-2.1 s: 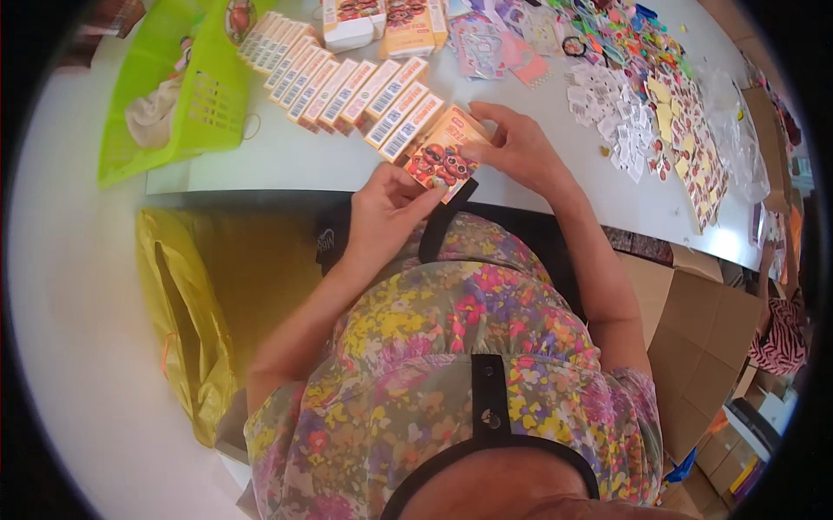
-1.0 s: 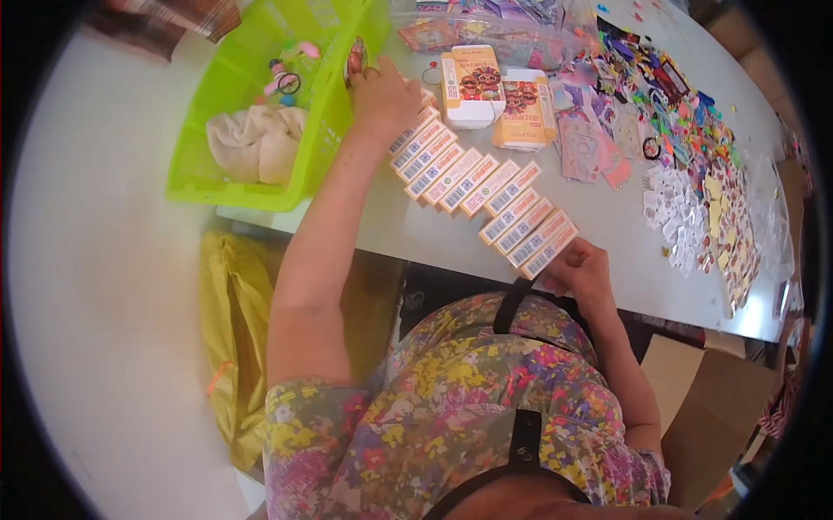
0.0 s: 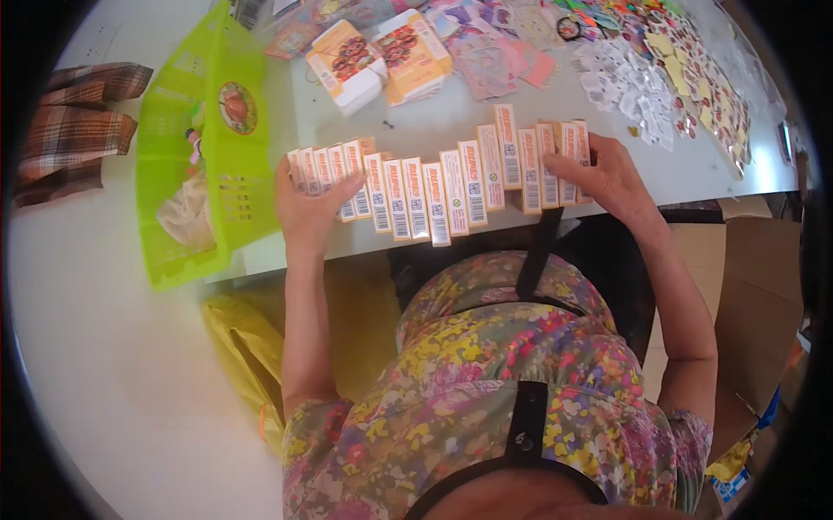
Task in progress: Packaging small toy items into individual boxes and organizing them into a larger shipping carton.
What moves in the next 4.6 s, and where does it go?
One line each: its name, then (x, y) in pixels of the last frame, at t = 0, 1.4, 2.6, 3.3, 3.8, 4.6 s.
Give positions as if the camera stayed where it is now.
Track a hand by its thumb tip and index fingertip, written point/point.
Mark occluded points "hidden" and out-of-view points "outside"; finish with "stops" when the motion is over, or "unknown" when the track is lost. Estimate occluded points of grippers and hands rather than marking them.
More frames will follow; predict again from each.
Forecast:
row of small orange toy boxes: (440, 192) (513, 153) (503, 138) (492, 138) (506, 137) (525, 146)
small orange toy box: (582, 159) (648, 126) (630, 117) (633, 123) (635, 127) (651, 127)
left hand: (358, 173)/(310, 150) (427, 193)/(352, 165) (421, 163)/(337, 132) (465, 194)/(433, 100) (373, 156)/(354, 152) (407, 183)/(347, 160)
right hand: (551, 162)/(552, 143) (612, 148)/(629, 105) (605, 128)/(622, 99) (574, 168)/(557, 76) (633, 107)/(623, 122) (630, 145)/(644, 119)

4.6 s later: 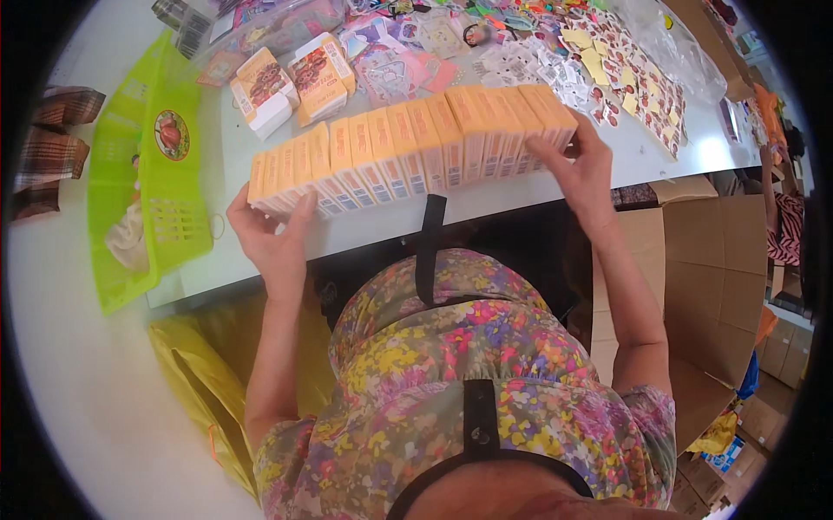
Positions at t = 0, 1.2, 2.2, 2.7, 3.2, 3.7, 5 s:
row of small orange toy boxes: (411, 149) (734, 258) (633, 237) (617, 241) (615, 230) stops
small orange toy box: (557, 117) hidden (657, 196) (638, 205) stops
left hand: (309, 197)/(257, 179) (685, 190)/(670, 184) (644, 196)/(630, 209) (634, 208)/(621, 224) (630, 204)/(617, 197) (627, 217)/(625, 194) (632, 212)/(629, 199)
right hand: (533, 137)/(551, 110) (801, 272)/(800, 285) (670, 202)/(675, 200) (633, 223)/(648, 209) (635, 214)/(647, 201) (632, 226)/(650, 207) (634, 226)/(644, 221)

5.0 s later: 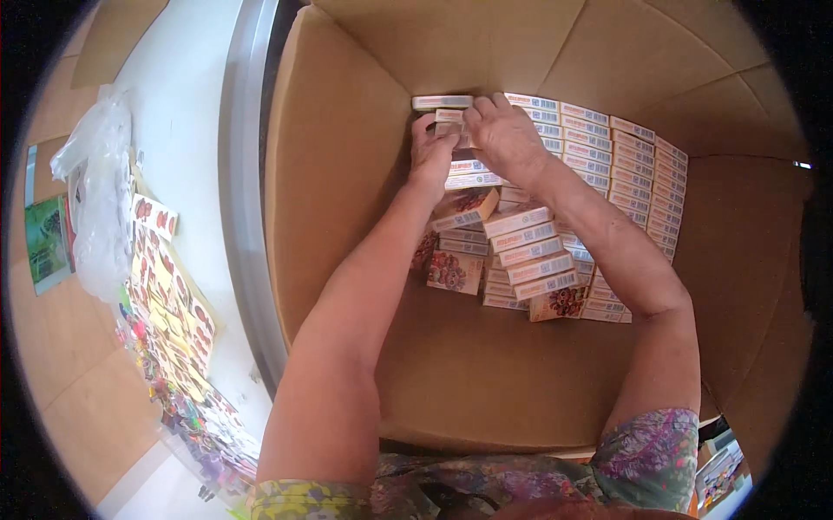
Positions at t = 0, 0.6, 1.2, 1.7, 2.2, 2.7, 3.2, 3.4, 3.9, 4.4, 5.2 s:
row of small orange toy boxes: (479, 179) (471, 179) (473, 178) (469, 179) (471, 170) (464, 174) (463, 174) (455, 171) (455, 170) (461, 165) (462, 164)
small orange toy box: (442, 101) (430, 100) (466, 97) stops
small orange toy box: (465, 211) (465, 211) (465, 211) (465, 211) (465, 211) (465, 211) (465, 211) (465, 211) (480, 211) (491, 203) (474, 211)
left hand: (455, 128)/(435, 116) (447, 124)/(418, 110) (441, 148)/(421, 127) (435, 161)/(435, 160) (449, 205)/(441, 190) (449, 209)/(440, 195) (450, 188)/(433, 174) (447, 193)/(428, 185) (472, 222)/(446, 205) (464, 201)/(457, 187) (443, 194)/(416, 173)
right hand: (478, 145)/(473, 121) (459, 123)/(445, 107) (500, 175)/(496, 140) (484, 162)/(468, 144) (484, 156)/(469, 126) (485, 150)/(473, 131) (475, 183)/(470, 171) (474, 177)/(465, 163) (474, 174)/(461, 154) (469, 172)/(470, 159) (537, 237)/(512, 209)

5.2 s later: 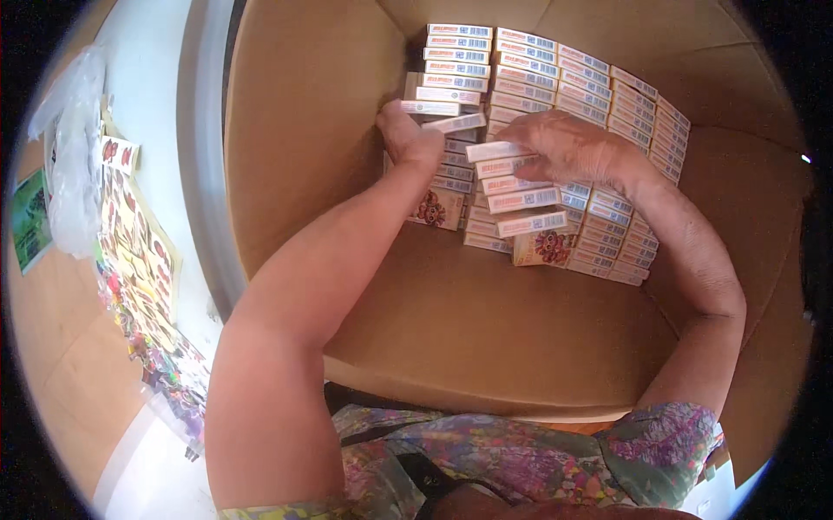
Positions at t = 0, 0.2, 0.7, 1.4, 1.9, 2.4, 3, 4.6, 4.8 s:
row of small orange toy boxes: (449, 96) (447, 95) (448, 98) (447, 103) (412, 99) (443, 104) (438, 108) (406, 130) (396, 133)
small orange toy box: (454, 123) (452, 123) (443, 105) hidden hidden hidden hidden hidden hidden
left hand: (428, 128)/(400, 105) (427, 126)/(406, 108) (432, 112)/(425, 99) (429, 68)/(428, 91) (384, 85)/(387, 99) (412, 99)/(425, 113) (421, 105)/(394, 112) (260, 319)/(242, 288) (265, 327)/(245, 293)
right hand: (527, 175)/(501, 144) (525, 169)/(503, 140) (506, 154)/(489, 131) (463, 149)/(464, 125) (446, 148)/(441, 136) (443, 144)/(439, 119) (492, 197)/(464, 139) (402, 186)/(379, 143) (396, 195)/(373, 149)

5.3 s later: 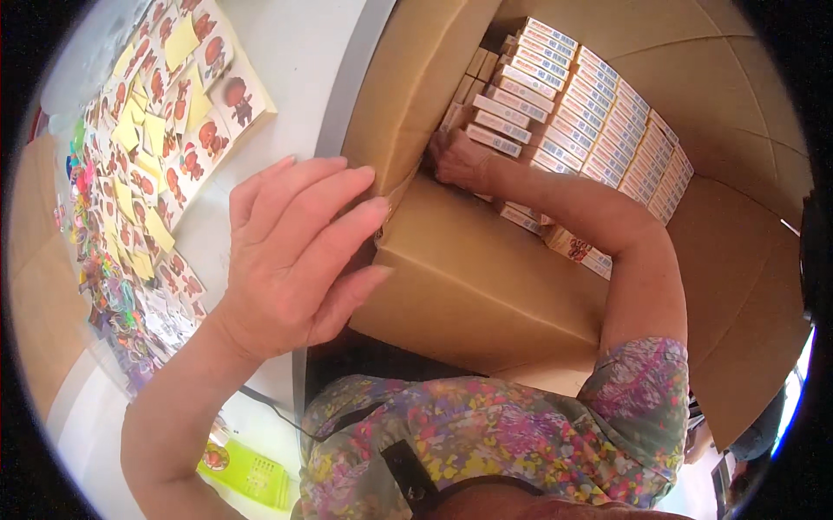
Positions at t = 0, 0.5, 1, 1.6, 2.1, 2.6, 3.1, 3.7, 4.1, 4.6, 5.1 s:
row of small orange toy boxes: (513, 104) (513, 104) (513, 104) (509, 108) (505, 112) (496, 108) (499, 105) (505, 100) (517, 98) (512, 107) (502, 115)
right hand: (449, 161)/(452, 155) (467, 159)/(454, 139) (480, 179)/(483, 156) (486, 145)/(488, 136) (488, 161)/(482, 142) (476, 158)/(469, 143) (486, 172)/(472, 135) (480, 157)/(473, 131) (464, 144)/(458, 102) (490, 159)/(479, 134) (491, 166)/(473, 126)

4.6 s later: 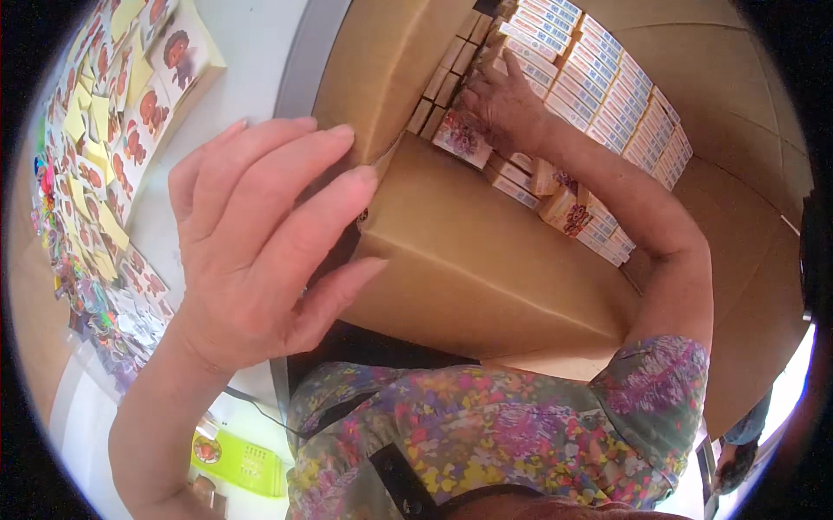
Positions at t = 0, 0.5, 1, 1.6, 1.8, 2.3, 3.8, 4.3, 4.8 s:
row of small orange toy boxes: (521, 68) (512, 75) (511, 79) (511, 79) (511, 79) (520, 62) (520, 77) (512, 89) (512, 89)
small orange toy box: (548, 177) (548, 177) (548, 177) (548, 177) (548, 177) (548, 177) hidden (566, 191) (550, 181)
left hand: (355, 259)/(357, 176) (349, 256)/(358, 171) (350, 257)/(356, 172) (340, 255)/(354, 171) (343, 260)/(350, 177) (352, 257)/(357, 176) (345, 253)/(354, 174) (338, 232)/(356, 155) (338, 238)/(353, 162)
right hand: (481, 126)/(470, 99) (483, 134)/(464, 90) (475, 170)/(444, 145) (469, 164)/(446, 145) (483, 166)/(451, 137) (495, 117)/(478, 100) (477, 153)/(454, 134) (544, 156)/(538, 130) (545, 170)/(550, 148)

